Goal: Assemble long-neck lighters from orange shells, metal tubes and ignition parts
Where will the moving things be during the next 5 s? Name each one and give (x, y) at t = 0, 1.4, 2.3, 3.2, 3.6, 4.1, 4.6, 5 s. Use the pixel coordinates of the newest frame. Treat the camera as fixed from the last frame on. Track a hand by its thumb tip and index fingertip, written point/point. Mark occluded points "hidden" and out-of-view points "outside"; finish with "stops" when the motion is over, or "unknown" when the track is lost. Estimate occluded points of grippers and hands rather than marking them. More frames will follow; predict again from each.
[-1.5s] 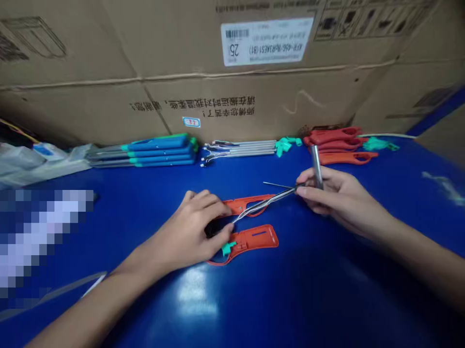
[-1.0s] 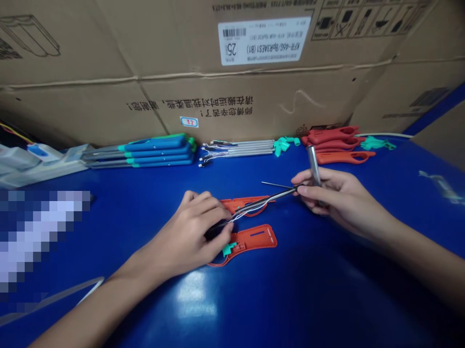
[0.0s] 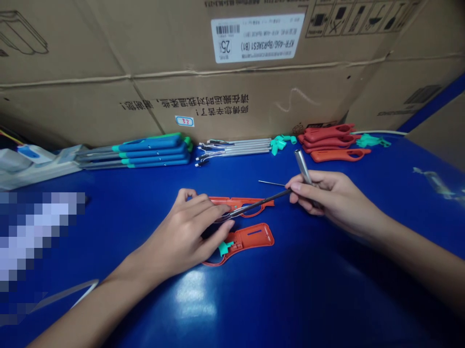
silver metal tube: (304, 172) (306, 171) (308, 171) (309, 171) (307, 171) (302, 175) (317, 176) (313, 182)
left hand: (228, 221)/(233, 215) (229, 221)/(231, 217) (229, 221)/(235, 216) (230, 220)/(236, 217) (229, 224)/(235, 219) (232, 221)/(238, 221) (224, 215)/(232, 215) (224, 213)/(230, 214)
right hand: (289, 185)/(288, 189) (287, 188)/(286, 184) (288, 188)/(287, 185) (290, 189)/(289, 186) (289, 189)/(286, 186) (284, 190)/(281, 187) (310, 182)/(305, 180) (307, 186)/(303, 184)

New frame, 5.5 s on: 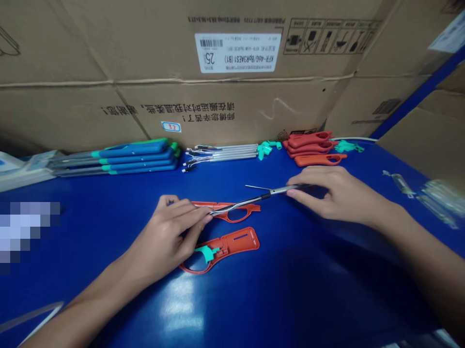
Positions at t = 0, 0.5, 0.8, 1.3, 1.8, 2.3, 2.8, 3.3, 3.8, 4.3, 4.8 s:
silver metal tube: (294, 188) (286, 195) (283, 200) (253, 225) (256, 223) stops
black igniter with wires: (227, 209) (227, 211) (226, 213) (224, 231) (225, 231) (225, 230) (222, 232) (225, 225) (227, 226) stops
left hand: (209, 219)/(215, 221) (211, 220)/(215, 223) (210, 220)/(215, 223) (223, 238)/(230, 235) (225, 241)/(231, 222) (223, 238)/(230, 229) (221, 238)/(220, 237) (218, 234)/(225, 227) (222, 237)/(230, 227) (216, 231)/(226, 227) (218, 238)/(230, 230)
right hand: (291, 192)/(285, 190) (282, 199)/(276, 196) (284, 202)/(274, 197) (262, 230)/(253, 229) (267, 225)/(258, 223) (269, 222)/(260, 221) stops

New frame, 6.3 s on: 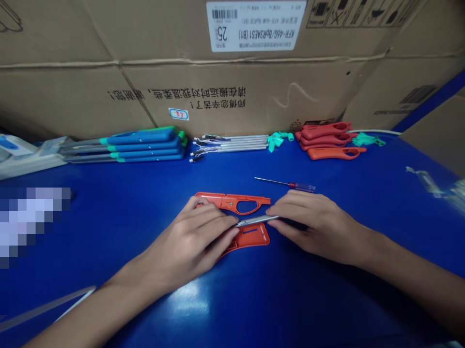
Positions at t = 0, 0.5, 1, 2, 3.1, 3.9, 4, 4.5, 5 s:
black igniter with wires: (237, 225) (237, 227) (236, 229) (235, 224) (242, 221) (239, 224) (239, 224) (239, 225) (227, 232)
left hand: (234, 234)/(242, 228) (236, 234)/(243, 228) (238, 237)/(246, 228) (233, 230)/(238, 227) (235, 232)/(243, 227) (232, 237)/(243, 229) (232, 237)/(243, 229) (234, 236)/(244, 228) (237, 237)/(243, 216)

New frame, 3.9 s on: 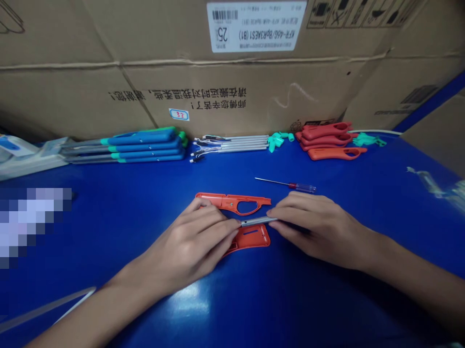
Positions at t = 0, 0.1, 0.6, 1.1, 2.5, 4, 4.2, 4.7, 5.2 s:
silver metal tube: (266, 219) (266, 219) (266, 220) (261, 224) (263, 224) (265, 231) (264, 231) (263, 230) (263, 226)
black igniter with wires: (240, 224) (240, 224) (239, 226) (227, 232) (232, 228) (239, 236) (239, 237) (237, 237) (232, 235)
left hand: (233, 237)/(244, 230) (233, 237)/(244, 230) (234, 237)/(244, 229) (237, 238)/(243, 217) (232, 235)/(239, 233) (234, 241)/(241, 242) (234, 242)/(238, 243) (231, 239)/(238, 242) (237, 239)/(238, 238)
right hand: (278, 223)/(270, 223) (278, 223)/(271, 223) (278, 227)/(268, 225) (277, 228)/(265, 229) (282, 227)/(267, 230) (288, 227)/(273, 243) (284, 227)/(271, 241) (288, 229)/(267, 234) (279, 229)/(266, 230)

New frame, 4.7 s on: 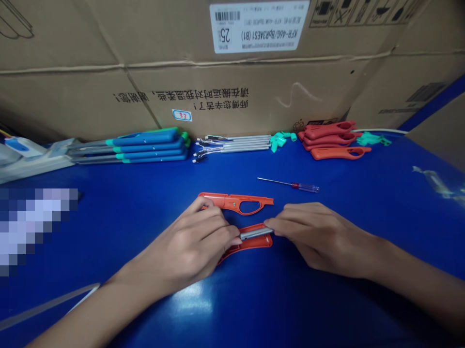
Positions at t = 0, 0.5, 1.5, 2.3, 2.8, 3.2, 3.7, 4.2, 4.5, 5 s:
silver metal tube: (266, 230) (265, 226) (293, 193) (294, 189) (292, 192) (289, 198) (289, 197) (288, 196) (288, 195) (287, 200)
black igniter with wires: (240, 237) (235, 235) (232, 206) (233, 208) (231, 210) (226, 206) (222, 200) stops
left hand: (234, 239)/(240, 242) (239, 239)/(240, 238) (223, 205)/(225, 207) (222, 211)/(237, 198) (218, 204)/(232, 203) (209, 195)/(232, 192) (211, 190)/(230, 204) (212, 194)/(231, 206) (213, 195)/(230, 203) (210, 193)/(230, 208)
right hand: (290, 229)/(269, 234) (282, 228)/(269, 230) (298, 195)/(288, 194) (297, 192)/(288, 188) (293, 196)/(284, 193) (291, 200)/(279, 198) (291, 200)/(279, 197) (292, 199)/(278, 195) (291, 198)/(278, 196) (290, 204)/(279, 202)

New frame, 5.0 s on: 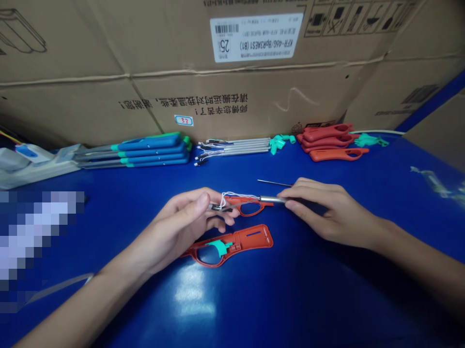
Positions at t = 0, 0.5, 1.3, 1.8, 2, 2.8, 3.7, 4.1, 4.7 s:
silver metal tube: (286, 201) (290, 203) (289, 202) (287, 201) (288, 201) (289, 200) (291, 199) stops
black igniter with wires: (225, 203) (228, 213) (235, 230) (235, 233) (236, 232) (234, 227) (232, 225) (232, 218) (228, 213)
left hand: (213, 195)/(232, 209) (216, 204)/(230, 207) (221, 227)/(238, 211) (219, 239)/(239, 215) (222, 237)/(239, 216) (222, 221)/(238, 212) (220, 219)/(236, 214) (211, 195)/(228, 194) (234, 254)/(230, 234)
right hand: (290, 205)/(279, 203) (289, 209)/(279, 206) (289, 201)/(279, 209) (284, 204)/(279, 205) (285, 203)/(279, 203) (286, 202)/(277, 202) (290, 198)/(276, 204) (293, 195)/(279, 197) (294, 197)/(283, 198)

